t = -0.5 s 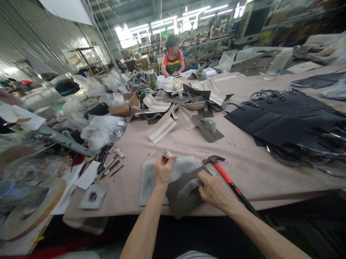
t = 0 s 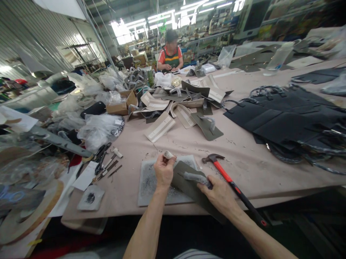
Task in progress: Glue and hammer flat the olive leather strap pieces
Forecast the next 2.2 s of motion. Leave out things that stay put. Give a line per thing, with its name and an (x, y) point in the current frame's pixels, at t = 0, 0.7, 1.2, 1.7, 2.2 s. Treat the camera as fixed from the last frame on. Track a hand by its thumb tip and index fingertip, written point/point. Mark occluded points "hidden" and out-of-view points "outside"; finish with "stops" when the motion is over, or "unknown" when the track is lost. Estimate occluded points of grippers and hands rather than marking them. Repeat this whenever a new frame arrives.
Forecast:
red and black claw hammer: (230, 181) (230, 181) (229, 178) (226, 185) (227, 159)
cylindrical metal punch: (168, 155) (182, 156) (185, 159) (186, 159) (189, 161)
left hand: (175, 156)/(173, 157) (188, 157)/(186, 156) (189, 162)/(188, 161) (190, 163)/(190, 162) (190, 165)/(192, 164)
right hand: (200, 183)/(206, 188) (195, 186)/(199, 194) (220, 174)/(222, 173) (224, 184)/(226, 186) (219, 161)/(223, 167)

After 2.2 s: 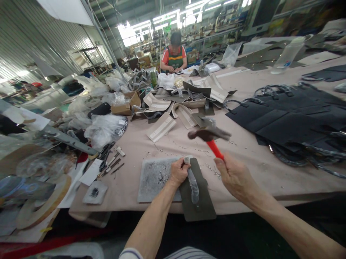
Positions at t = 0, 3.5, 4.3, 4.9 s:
red and black claw hammer: (222, 160) (218, 176) (218, 176) (226, 186)
cylindrical metal punch: (187, 161) (162, 164) (184, 159) (187, 158)
olive leather panel with wrapped handle: (162, 127) (190, 170) (193, 189) (195, 189)
left hand: (188, 165)/(190, 164) (168, 162)/(168, 162) (190, 160)/(187, 158) (190, 162)/(190, 160)
right hand: (214, 161)/(218, 168) (205, 187)/(197, 182) (209, 213)/(195, 206) (228, 192)/(227, 186)

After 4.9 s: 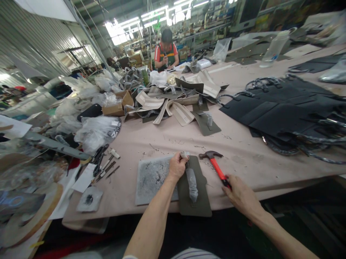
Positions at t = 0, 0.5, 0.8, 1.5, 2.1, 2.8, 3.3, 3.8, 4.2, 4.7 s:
red and black claw hammer: (224, 180) (220, 163) (219, 163) (219, 163) (226, 171) (226, 171) (226, 171) (225, 169) (222, 158) (250, 152)
cylindrical metal punch: (184, 155) (187, 157) (187, 156) (187, 157) (167, 144) (182, 157) (185, 159) (187, 162) stops
olive leather panel with wrapped handle: (193, 186) (194, 186) (193, 186) (194, 187) (193, 177) (192, 186) (194, 187) (196, 189) stops
left hand: (187, 159)/(187, 157) (188, 161)/(190, 161) (188, 161)/(190, 161) (188, 162)/(189, 159) (173, 145)/(171, 144) (188, 160)/(186, 160) (189, 163)/(188, 162) (189, 167)/(191, 165) stops
right hand: (226, 185)/(225, 180) (216, 165)/(224, 170) unknown

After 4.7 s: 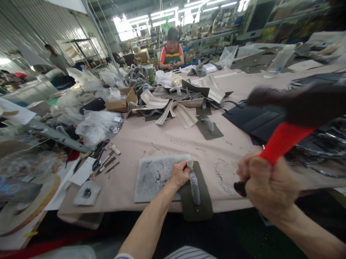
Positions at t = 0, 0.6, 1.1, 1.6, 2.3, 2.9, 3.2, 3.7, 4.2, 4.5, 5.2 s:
red and black claw hammer: (268, 157) (224, 173) (224, 165) (224, 165) (224, 165) (224, 165) (224, 165) (226, 176) (212, 165) (260, 138) (224, 178)
cylindrical metal punch: (190, 165) (189, 164) (175, 157) (176, 157) (178, 157) (176, 156) (181, 158) (184, 157) (186, 161) stops
olive leather panel with wrapped handle: (209, 127) (209, 127) (209, 127) (209, 127) (210, 137) (191, 186) (193, 187) stops
left hand: (191, 169)/(192, 168) (191, 169)/(192, 168) (179, 157)/(178, 158) (181, 159)/(180, 159) (183, 158)/(182, 157) (181, 159)/(179, 156) (186, 161)/(184, 159) (186, 162)/(187, 161) (187, 164)/(189, 164) stops
right hand: (246, 163)/(243, 169) (215, 176)/(219, 174) unknown

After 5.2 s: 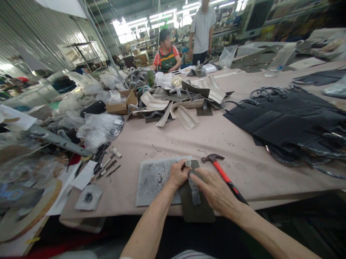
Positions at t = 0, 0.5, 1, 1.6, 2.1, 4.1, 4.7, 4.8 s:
red and black claw hammer: (227, 180) (227, 180) (227, 180) (226, 181) (225, 162) (228, 183) stops
cylindrical metal punch: (188, 164) (165, 147) (183, 161) (184, 160) (188, 162) hidden (179, 158) (179, 158)
olive leather panel with wrapped handle: (197, 192) (197, 184) (195, 194) (198, 193) (200, 193) hidden hidden hidden
left hand: (190, 168)/(191, 166) (173, 150)/(170, 150) (188, 165)/(187, 163) (188, 163)/(187, 162) (189, 167)/(191, 166) unknown
right hand: (206, 187)/(195, 178) (195, 175)/(197, 173) (188, 180)/(192, 173) (225, 184)/(229, 184) (217, 167)/(222, 174) unknown

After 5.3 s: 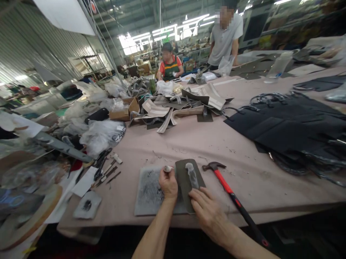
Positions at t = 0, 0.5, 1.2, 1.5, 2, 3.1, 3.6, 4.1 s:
red and black claw hammer: (230, 192) (230, 192) (230, 192) (230, 192) (230, 192) (253, 146) (227, 181) (229, 189)
cylindrical metal punch: (168, 170) (182, 166) (184, 165) (184, 166) (185, 167) (189, 169) (189, 170) (180, 162)
olive leather panel with wrapped handle: (191, 184) (193, 200) (194, 199) (194, 200) (196, 201) stops
left hand: (173, 168)/(172, 168) (188, 167)/(186, 166) (189, 168)/(187, 168) (190, 169)/(188, 169) (189, 171)/(189, 170) (189, 174)/(191, 173) (190, 175)/(192, 173) (187, 166)/(184, 165)
right hand: (199, 205)/(189, 204) (193, 232)/(187, 225) (191, 196)/(188, 187) (191, 195)/(188, 186) (201, 190)/(200, 179) (228, 157)/(229, 166) (224, 180)/(228, 187) (195, 202)/(188, 198)

